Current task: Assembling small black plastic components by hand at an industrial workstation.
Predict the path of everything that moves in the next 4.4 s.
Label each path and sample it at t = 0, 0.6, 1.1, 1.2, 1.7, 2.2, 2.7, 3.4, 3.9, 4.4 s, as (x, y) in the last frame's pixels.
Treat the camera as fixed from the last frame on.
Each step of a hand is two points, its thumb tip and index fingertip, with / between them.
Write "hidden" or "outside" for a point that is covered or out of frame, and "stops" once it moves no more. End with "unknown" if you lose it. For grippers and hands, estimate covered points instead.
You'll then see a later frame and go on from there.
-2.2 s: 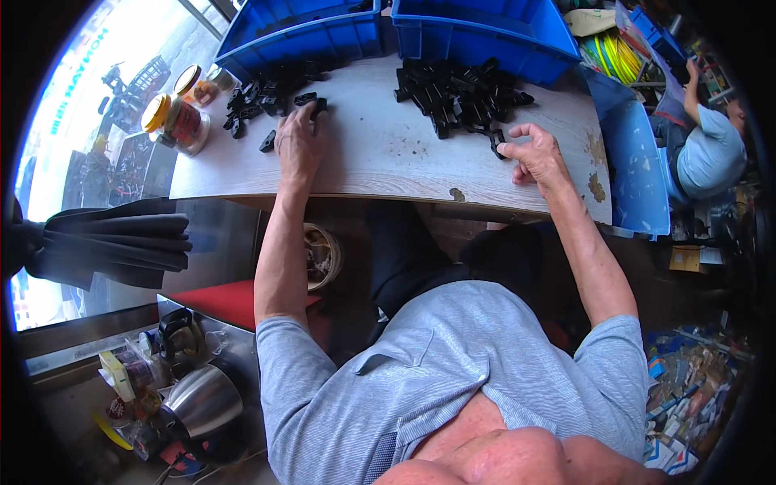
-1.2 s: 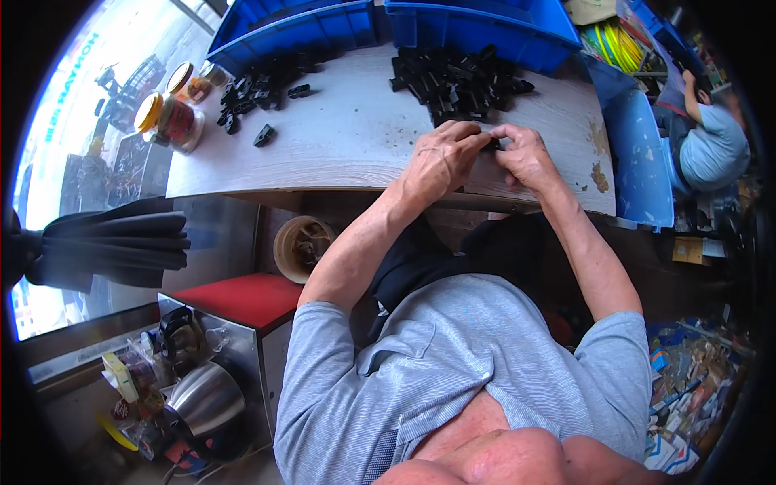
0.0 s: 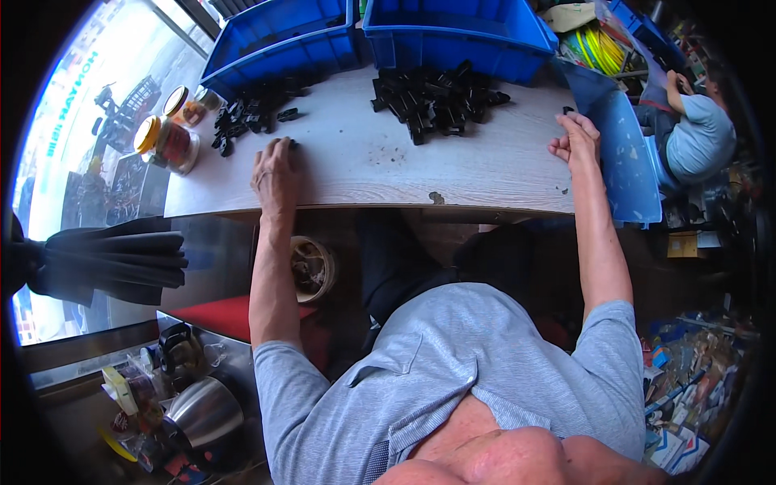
small black plastic cap: (292, 144) (355, 126) (349, 131) (352, 132) (440, 146) (485, 158) hidden hidden hidden hidden
flat black plastic clip: (498, 98) (500, 96) (500, 109) (503, 109) (483, 149) (492, 157) (486, 152) hidden hidden hidden
small black plastic cap: (289, 115) (289, 115) (289, 115) (289, 115) (289, 115) (289, 115) (289, 115) (307, 113) (324, 118) (422, 144)
left hand: (287, 150)/(285, 138) (355, 146)/(360, 128) (341, 151)/(343, 124) (344, 153)/(345, 127) (429, 158)/(437, 139) (469, 171)/(488, 150) (397, 137)/(405, 116) (306, 127)/(305, 108) (318, 130)/(318, 114) (418, 155)/(415, 137)
right hand: (554, 115)/(560, 113) (502, 101)/(505, 94) (505, 111)/(511, 108) (503, 113)/(510, 108) (491, 158)/(491, 147) (487, 169)/(481, 157) (492, 162)/(493, 149) (498, 111)/(501, 110) (461, 114)/(466, 119) (478, 130)/(480, 128)

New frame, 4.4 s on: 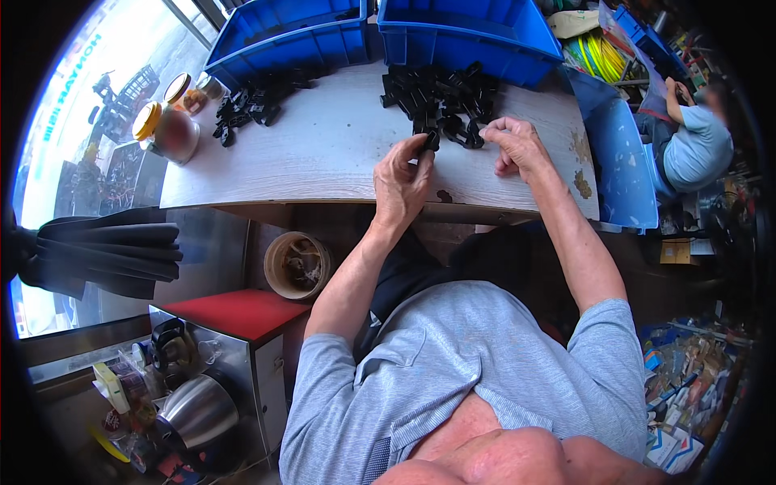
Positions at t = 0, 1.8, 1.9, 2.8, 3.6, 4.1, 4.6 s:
flat black plastic clip: (478, 130) (492, 149) (492, 149) (506, 136) hidden hidden hidden
flat black plastic clip: hidden hidden hidden hidden (491, 108) (492, 107) (499, 125)
left hand: (426, 153)/(423, 135) (468, 166)/(482, 144) (468, 168)/(482, 144) (286, 119)/(277, 105) (306, 111)/(302, 107) (307, 106)/(299, 102) (440, 130)/(442, 114)
right hand: (485, 132)/(486, 130) (490, 160)/(479, 145) (490, 160)/(479, 145) (512, 143)/(516, 138) (487, 115)/(498, 115) (489, 113)/(495, 114) (505, 128)/(508, 137)

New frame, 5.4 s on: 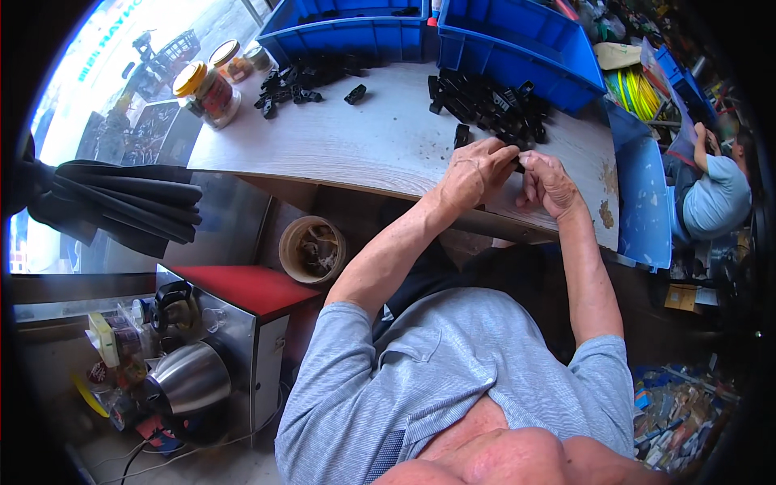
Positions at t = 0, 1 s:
flat black plastic clip: (519, 164) (483, 166)
left hand: (508, 167)/(515, 153) (363, 103)/(362, 92)
right hand: (523, 158)/(517, 165) (486, 172)/(490, 161)

